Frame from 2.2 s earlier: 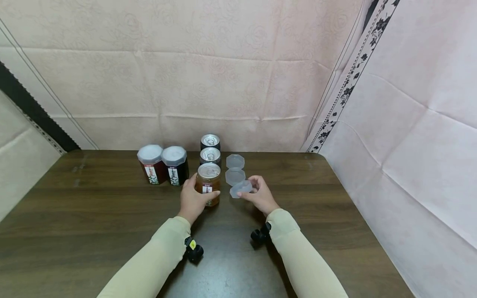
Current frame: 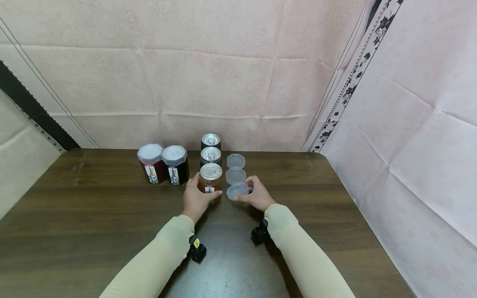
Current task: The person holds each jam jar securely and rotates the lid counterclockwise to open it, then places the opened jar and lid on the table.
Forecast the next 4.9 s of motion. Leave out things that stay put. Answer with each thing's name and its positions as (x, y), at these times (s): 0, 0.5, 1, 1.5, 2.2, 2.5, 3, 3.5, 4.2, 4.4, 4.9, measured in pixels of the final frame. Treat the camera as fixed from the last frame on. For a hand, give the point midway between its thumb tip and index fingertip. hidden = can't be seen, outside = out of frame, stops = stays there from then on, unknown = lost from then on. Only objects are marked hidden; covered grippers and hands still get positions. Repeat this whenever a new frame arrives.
left hand: (209, 181) (209, 181) (209, 181) (209, 182) (210, 181) (209, 183) (204, 186) (201, 188) unknown

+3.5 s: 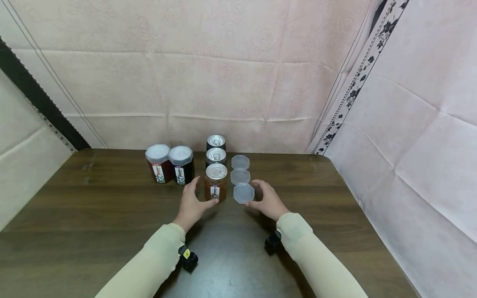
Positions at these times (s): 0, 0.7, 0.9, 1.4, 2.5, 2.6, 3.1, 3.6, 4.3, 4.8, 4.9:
right hand: (248, 192) (248, 191) (248, 190) (242, 187) (231, 182) (229, 181) (221, 181) (212, 180) (201, 175) (198, 173) (197, 172)

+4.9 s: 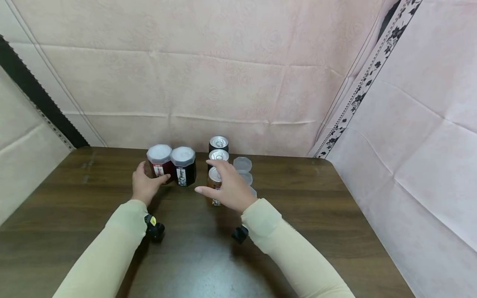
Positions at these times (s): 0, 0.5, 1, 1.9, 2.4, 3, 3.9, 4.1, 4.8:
red jam jar with plastic lid: (161, 164) (161, 163) (161, 164) (162, 163) (161, 163) (159, 165) (152, 170) (153, 173) (163, 178)
left hand: (154, 169) (157, 167) (159, 166) (160, 164) (160, 163) (158, 164) (152, 167) (153, 169) (162, 175)
right hand: (200, 175) (193, 174) (189, 175) (185, 175) (186, 176) (186, 177) (187, 175) (188, 174) (192, 172)

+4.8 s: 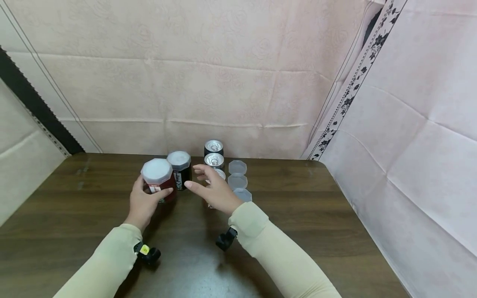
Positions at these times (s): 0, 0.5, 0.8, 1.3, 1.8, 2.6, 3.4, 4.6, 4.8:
red jam jar with plastic lid: (160, 180) (167, 184) (169, 185) (177, 188) (182, 192) (195, 198) (199, 199) stops
left hand: (159, 178) (165, 183) (168, 185) (175, 188) (182, 193) (193, 200) (198, 202) (202, 203) (203, 203)
right hand: (188, 174) (192, 175) (193, 176) (196, 178) (197, 181) (196, 186) (195, 189) (198, 192) (198, 194)

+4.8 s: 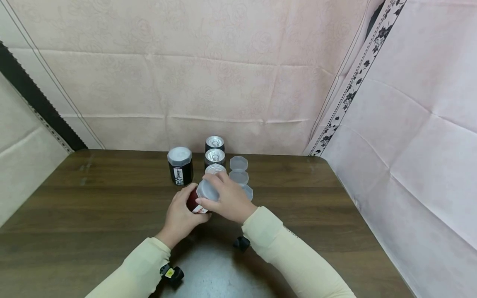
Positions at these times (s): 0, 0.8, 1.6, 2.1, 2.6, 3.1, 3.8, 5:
red jam jar with plastic lid: (203, 197) (208, 200) (212, 206) (213, 206) (214, 207) (214, 210) (212, 213) (209, 222)
left hand: (204, 199) (209, 203) (214, 205) (213, 205) (213, 206) (212, 208) (210, 212) (208, 221)
right hand: (198, 190) (203, 193) (207, 199) (208, 199) (210, 200) (211, 205) (209, 209) (207, 216)

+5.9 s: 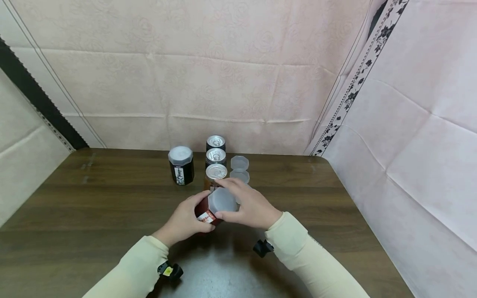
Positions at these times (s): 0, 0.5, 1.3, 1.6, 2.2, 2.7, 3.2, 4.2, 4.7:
right hand: (215, 197) (216, 192) (214, 194) (215, 195) (216, 195) (216, 198) (217, 203) (217, 210) (217, 212)

